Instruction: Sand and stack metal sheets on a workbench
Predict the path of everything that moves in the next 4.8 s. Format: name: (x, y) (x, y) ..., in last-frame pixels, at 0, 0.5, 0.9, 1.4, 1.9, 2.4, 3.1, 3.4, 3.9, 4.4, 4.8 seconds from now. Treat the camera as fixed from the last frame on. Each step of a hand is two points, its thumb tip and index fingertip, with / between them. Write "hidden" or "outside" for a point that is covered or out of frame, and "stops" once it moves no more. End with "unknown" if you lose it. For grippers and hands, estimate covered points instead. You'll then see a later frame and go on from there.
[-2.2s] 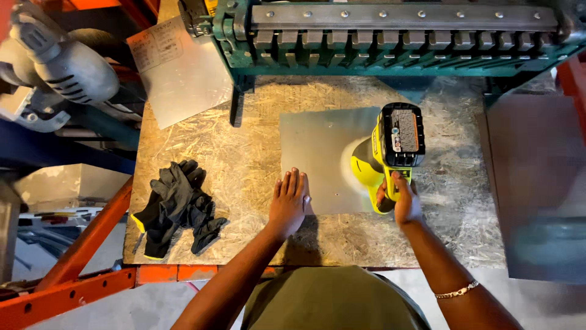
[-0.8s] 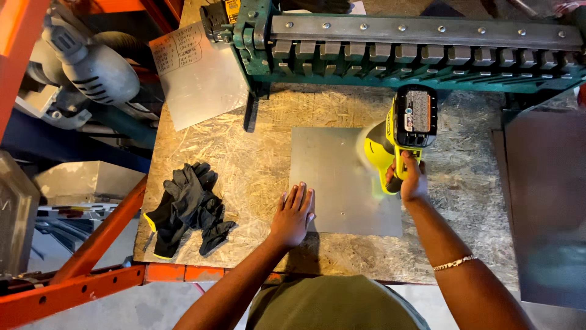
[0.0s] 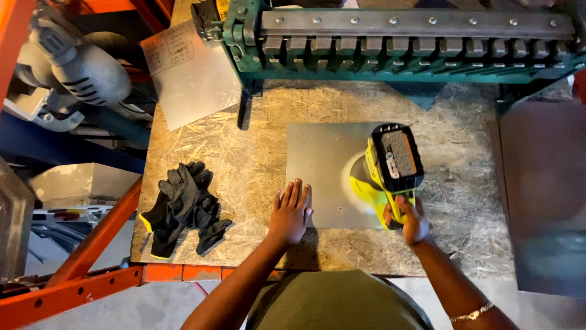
yellow-green cordless sander: (385, 174) (393, 199) (390, 169) (356, 155) (377, 152) (377, 162) (315, 150) (310, 133) (306, 116) (314, 133) (305, 147)
left hand: (309, 210)/(307, 186) (310, 209)/(308, 185) (310, 211)/(309, 186) (305, 214)/(308, 185) (304, 214)/(308, 185) (305, 214)/(309, 185) (303, 232)/(303, 209) (308, 233)/(304, 208) (314, 236)/(304, 208) (321, 244)/(306, 214) (321, 248)/(308, 215)
right hand: (396, 195)/(387, 209) (403, 223)/(392, 235) (401, 186)/(392, 200) (367, 172)/(363, 186) (389, 168)/(385, 181) (388, 181)/(384, 191) (322, 169)/(326, 174) (315, 150)/(318, 161) (309, 132)/(309, 142) (321, 151)/(323, 159) (314, 164)/(317, 170)

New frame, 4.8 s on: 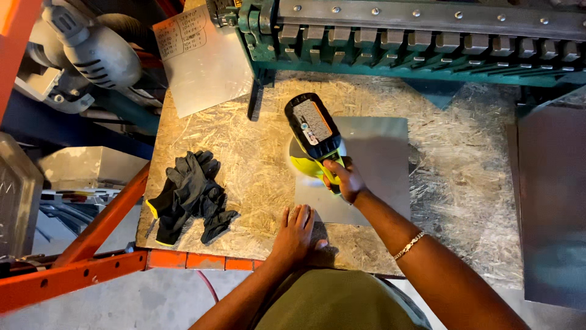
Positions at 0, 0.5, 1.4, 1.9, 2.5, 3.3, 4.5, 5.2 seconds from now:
yellow-green cordless sander: (314, 141) (319, 149) (317, 156) (329, 151) (331, 141) (338, 166) (312, 183) (321, 184)
left hand: (325, 244)/(313, 211) (327, 248)/(312, 213) (323, 243)/(309, 216) (330, 174)/(318, 168) (330, 163)/(320, 168) (329, 193)/(323, 198) (298, 207)/(293, 219) (308, 212)/(303, 224)
right hand: (322, 159)/(325, 165) (328, 170)/(329, 183) (324, 176)/(324, 186) (319, 177)/(331, 177) (364, 183)/(380, 174) (380, 193)/(382, 151) (376, 196)/(384, 150) (376, 198)/(384, 151)

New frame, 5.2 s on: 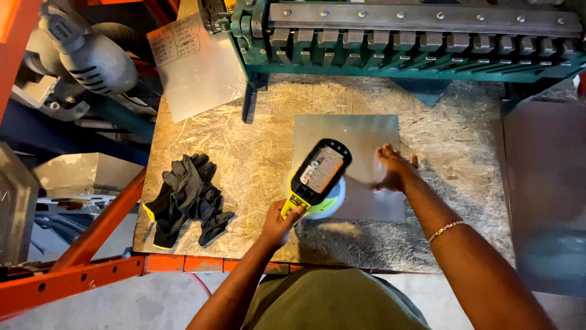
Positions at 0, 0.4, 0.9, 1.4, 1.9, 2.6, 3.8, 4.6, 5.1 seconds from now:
yellow-green cordless sander: (318, 180) (314, 154) (316, 136) (280, 142) (234, 146) (233, 143) stops
square metal sheet with two holes: (348, 167) (348, 167) (348, 167) (348, 167) (348, 167) (348, 167) (350, 167) (356, 166) (453, 163)
left hand: (305, 208)/(301, 221) (306, 181)/(305, 191) (306, 163)/(309, 171) (259, 169)/(269, 178) (215, 172)/(235, 185) (219, 167)/(237, 180) (258, 219)/(254, 212) (299, 192)/(296, 197) (382, 204)/(380, 192)
right hand: (372, 194)/(378, 148) (372, 191)/(376, 149) (372, 190)/(377, 150) (375, 192)/(379, 151) (376, 192)/(379, 151) (376, 192)/(380, 151) (386, 200)/(407, 177) (390, 196)/(402, 186) (470, 221)/(464, 219)

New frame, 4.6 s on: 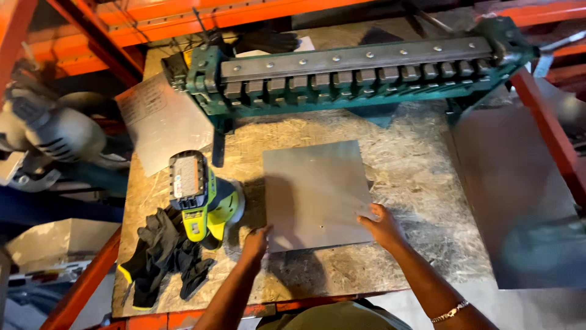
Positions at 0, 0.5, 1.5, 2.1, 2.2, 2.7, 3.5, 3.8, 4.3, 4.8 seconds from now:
square metal sheet with two holes: (318, 195) (390, 184) outside outside stops
long metal sheet: (522, 197) (522, 197) (522, 197) (549, 234) (550, 238) (557, 233) (570, 226) (584, 235) outside outside
small rectangular metal sheet marked 02: hidden hidden hidden hidden hidden (467, 174) (469, 196) (428, 191) (403, 170) (388, 138)
left hand: (272, 227)/(271, 233) (343, 229)/(341, 217) (495, 197)/(486, 196) (485, 201)/(489, 201) (485, 208)/(489, 207) (496, 206)/(497, 199) (492, 238)/(493, 206) (412, 218)/(427, 199) (393, 207)/(399, 188) (409, 193)/(399, 173)
right hand: (359, 217)/(370, 205) (435, 230)/(430, 228) (558, 247)/(563, 251) outside/(581, 275) (584, 280)/(581, 276) outside outside outside outside (582, 267)/outside

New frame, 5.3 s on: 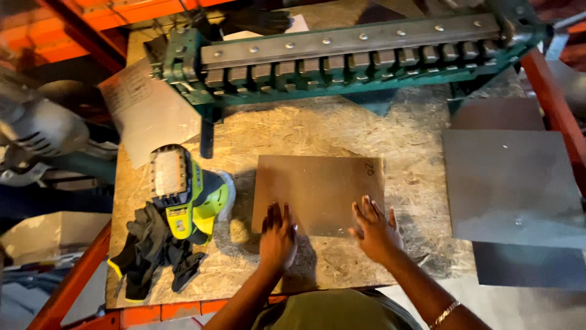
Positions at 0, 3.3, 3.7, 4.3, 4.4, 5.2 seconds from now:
yellow-green cordless sander: (187, 192) (170, 248) (170, 238) (228, 214) (235, 215) (282, 219)
small rectangular metal sheet marked 02: (319, 196) (305, 212) stops
left hand: (294, 227)/(287, 203) (167, 268)/(173, 268) (178, 260)/(182, 258) (234, 232)/(206, 220) (243, 231)/(209, 213) (286, 223)/(264, 205)

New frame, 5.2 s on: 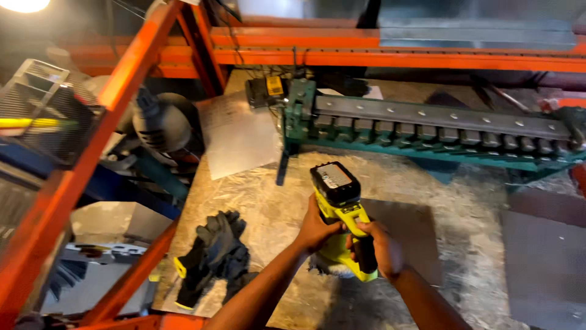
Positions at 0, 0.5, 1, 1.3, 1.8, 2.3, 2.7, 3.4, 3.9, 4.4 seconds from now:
yellow-green cordless sander: (342, 215) (348, 213) (363, 223) (358, 228) (351, 216) (350, 211) (348, 208) (377, 217) (376, 230) (370, 229)
small rectangular metal sheet marked 02: (394, 238) (394, 238) (313, 226) (314, 225) (321, 222) stops
left hand: (348, 224)/(327, 194) (360, 227)/(337, 192) (312, 245)/(303, 220) (314, 247)/(305, 218) (365, 231)/(346, 204) (358, 220)/(345, 200) (364, 215)/(344, 196) (341, 225)/(337, 197) (297, 239)/(291, 218) (288, 239)/(295, 222)
right hand: (355, 222)/(345, 234) (358, 225)/(352, 235) (380, 243)/(371, 248) (378, 245)/(368, 252) (359, 221)/(354, 234) (354, 208)/(348, 224) (353, 206)/(347, 221) (387, 239)/(395, 244) (392, 255)/(391, 260) (383, 253)/(383, 259)

